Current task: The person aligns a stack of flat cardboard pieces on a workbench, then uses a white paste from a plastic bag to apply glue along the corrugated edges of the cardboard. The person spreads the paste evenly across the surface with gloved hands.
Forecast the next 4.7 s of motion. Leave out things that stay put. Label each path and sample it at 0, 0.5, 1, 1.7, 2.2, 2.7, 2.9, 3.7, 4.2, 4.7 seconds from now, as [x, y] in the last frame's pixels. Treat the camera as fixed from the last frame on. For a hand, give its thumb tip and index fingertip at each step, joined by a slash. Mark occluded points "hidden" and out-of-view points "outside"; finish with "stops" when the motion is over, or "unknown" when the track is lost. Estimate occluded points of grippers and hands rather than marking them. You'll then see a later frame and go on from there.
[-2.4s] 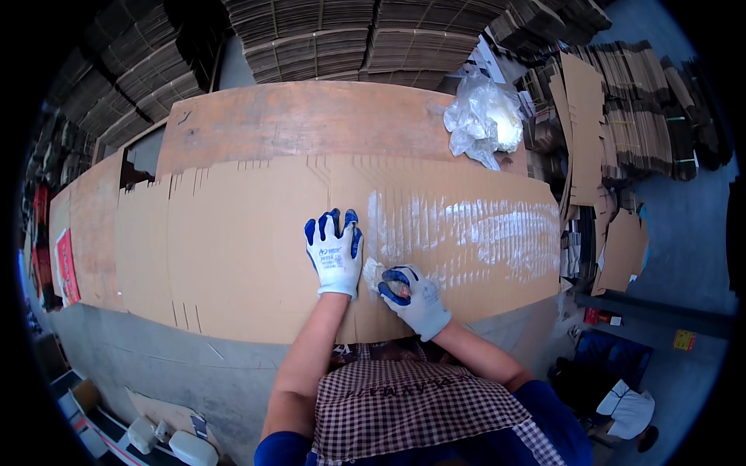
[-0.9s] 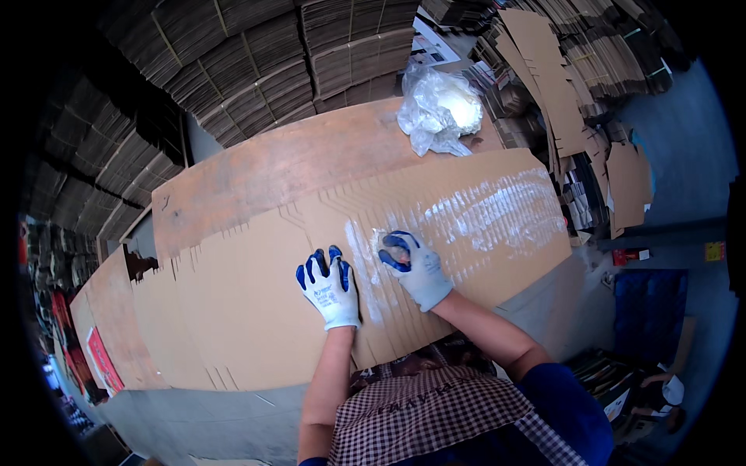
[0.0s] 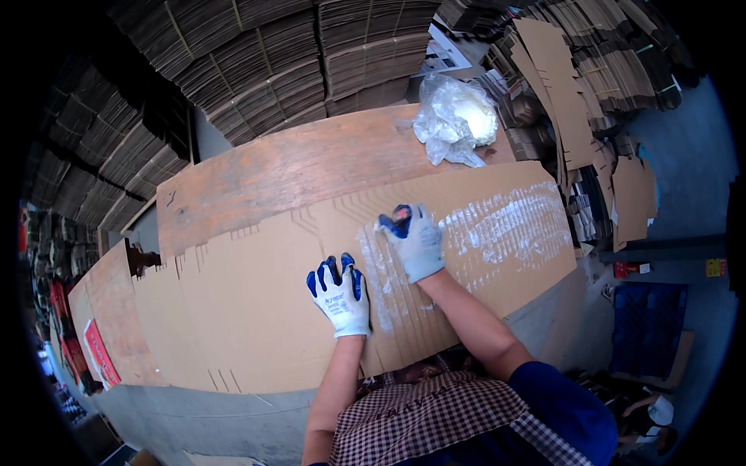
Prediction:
glue brush with red-tipped handle: [395, 218] [392, 241] [444, 219] [461, 206] [460, 196] [504, 203] [467, 244] [524, 207] [483, 201] [463, 206]
left hand: [355, 274]/[347, 259] [355, 273]/[349, 258] [352, 274]/[347, 258] [348, 278]/[344, 261] [347, 277]/[341, 261] [350, 276]/[344, 260] [348, 278]/[344, 262] [342, 281]/[338, 263] [347, 279]/[342, 262] [347, 277]/[342, 260]
right hand: [383, 221]/[399, 215] [392, 243]/[406, 230] [436, 221]/[448, 213] [460, 208]/[474, 200] [448, 198]/[462, 192] [498, 203]/[508, 198] [466, 264]/[466, 244] [516, 212]/[526, 202] [476, 201]/[490, 196] [462, 206]/[475, 197]

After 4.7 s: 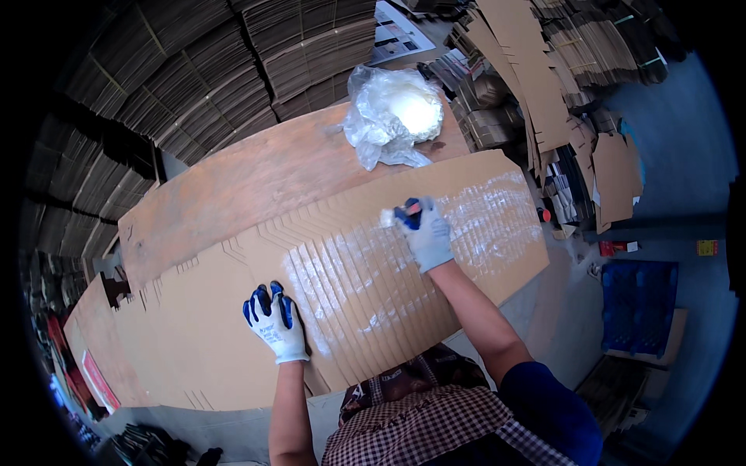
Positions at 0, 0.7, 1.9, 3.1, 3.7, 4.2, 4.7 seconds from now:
glue brush with red-tipped handle: [401, 214] [347, 225] [392, 281] [341, 314] [365, 344] [417, 314] [428, 298]
right hand: [400, 215]/[416, 203] [341, 227]/[358, 216] [394, 298]/[390, 278] [344, 326]/[339, 302] [362, 355]/[365, 335] [412, 323]/[423, 306] [431, 321]/[425, 304]

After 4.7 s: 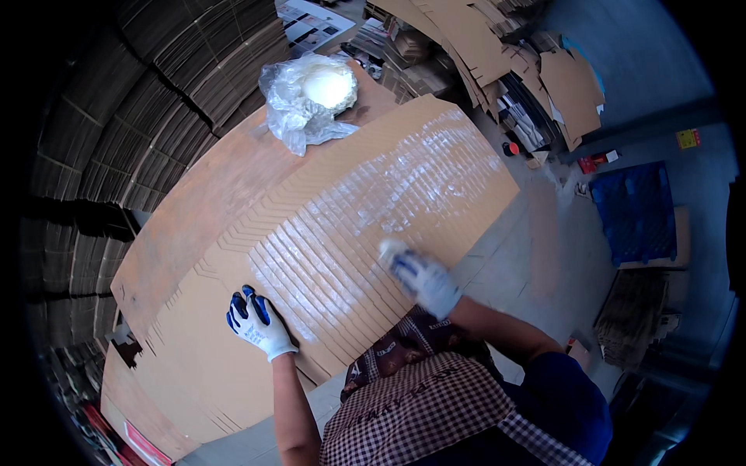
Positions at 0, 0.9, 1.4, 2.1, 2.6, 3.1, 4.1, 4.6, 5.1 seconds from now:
glue brush with red-tipped handle: [396, 259] [376, 232] [380, 219] [367, 211] [403, 178] [404, 144] [441, 226] [357, 75] [350, 72]
right hand: [406, 281]/[394, 265] [384, 251]/[374, 232] [376, 226]/[375, 213] [368, 223]/[363, 204] [390, 189]/[401, 171] [398, 145]/[414, 136] [438, 235]/[451, 215] [347, 80]/[360, 69] [343, 61]/[358, 59]

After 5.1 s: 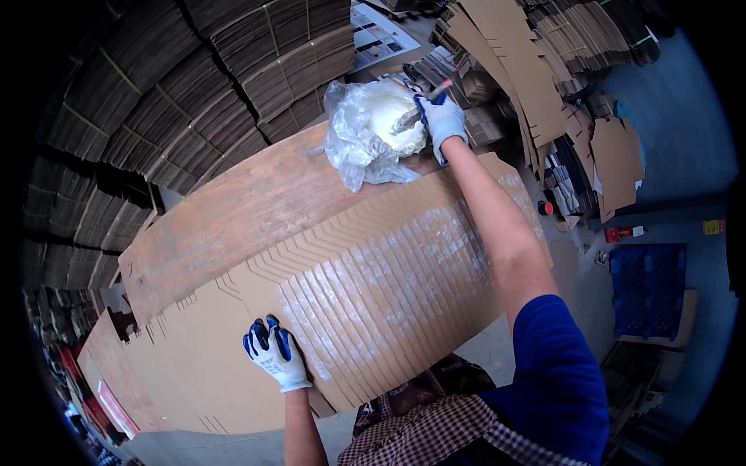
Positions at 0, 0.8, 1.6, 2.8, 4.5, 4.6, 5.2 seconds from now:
glue brush with red-tipped handle: [420, 110] [458, 202] [411, 349] [496, 292] [377, 369] [370, 376] [372, 377]
right hand: [415, 97]/[430, 97] [487, 186]/[475, 194] [410, 369]/[406, 351] [494, 314]/[492, 298] [402, 382]/[389, 370] [394, 387]/[380, 375] [381, 400]/[365, 383]

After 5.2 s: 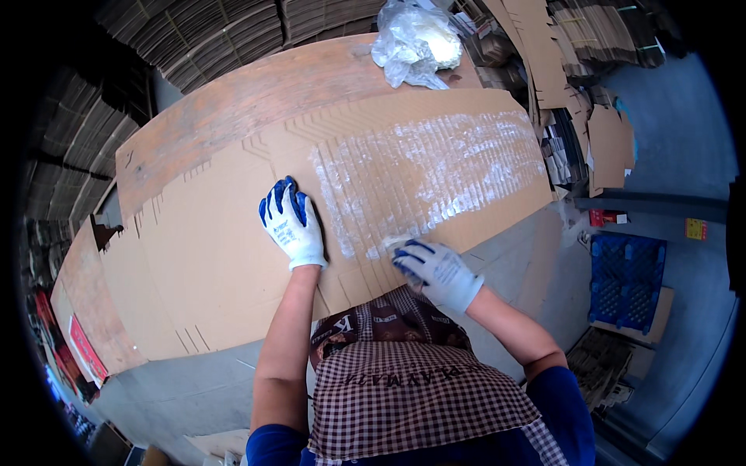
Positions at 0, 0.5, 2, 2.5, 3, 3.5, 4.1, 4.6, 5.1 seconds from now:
glue brush with red-tipped handle: [401, 256] [415, 251] [469, 220] [451, 233] [455, 230] [485, 214] [431, 233] [507, 214] [488, 219]
left hand: [304, 195]/[294, 180] [302, 198]/[291, 181] [462, 284]/[462, 267] [457, 282]/[458, 263] [456, 281]/[456, 264] [457, 282]/[457, 265] [446, 287]/[449, 268] [477, 278]/[478, 258] [469, 277]/[471, 260]
right hand: [407, 287]/[394, 263] [425, 277]/[414, 252] [467, 246]/[460, 225] [461, 260]/[451, 241] [463, 253]/[455, 235] [486, 239]/[480, 221] [443, 264]/[435, 242] [497, 218]/[506, 209] [484, 223]/[497, 208]

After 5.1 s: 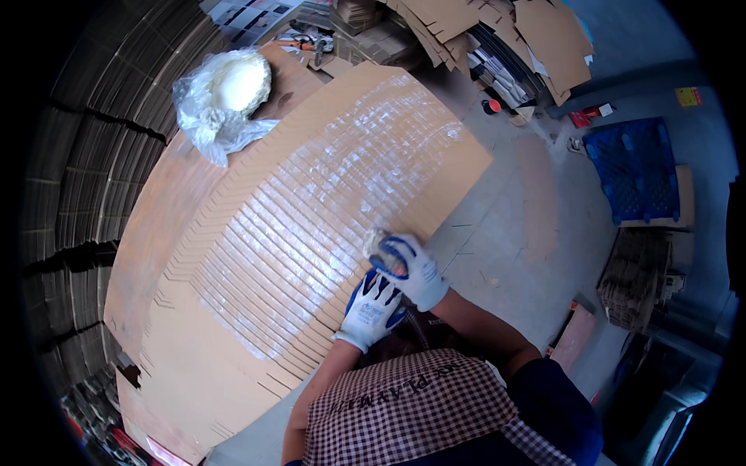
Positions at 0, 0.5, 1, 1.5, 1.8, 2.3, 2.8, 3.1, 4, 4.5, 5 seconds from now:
glue brush with red-tipped handle: [386, 253] [406, 224] [422, 198] [442, 174] [450, 162] [467, 140] [452, 172] [450, 179] [387, 211] [384, 182] [339, 199]
left hand: [402, 313]/[399, 292] [401, 314]/[399, 292] [418, 300]/[417, 268] [416, 300]/[414, 268] [415, 300]/[413, 269] [414, 300]/[411, 270] [416, 299]/[413, 271] [416, 299]/[412, 271] [418, 297]/[416, 267] [422, 294]/[418, 265] [425, 291]/[421, 261]
right hand: [384, 259]/[391, 235] [406, 234]/[413, 209] [416, 215]/[426, 189] [434, 193]/[443, 170] [444, 171]/[456, 153] [461, 147]/[473, 134] [450, 178]/[463, 157] [443, 183]/[455, 164] [407, 234]/[389, 219] [390, 223]/[375, 201] [360, 213]/[343, 200]

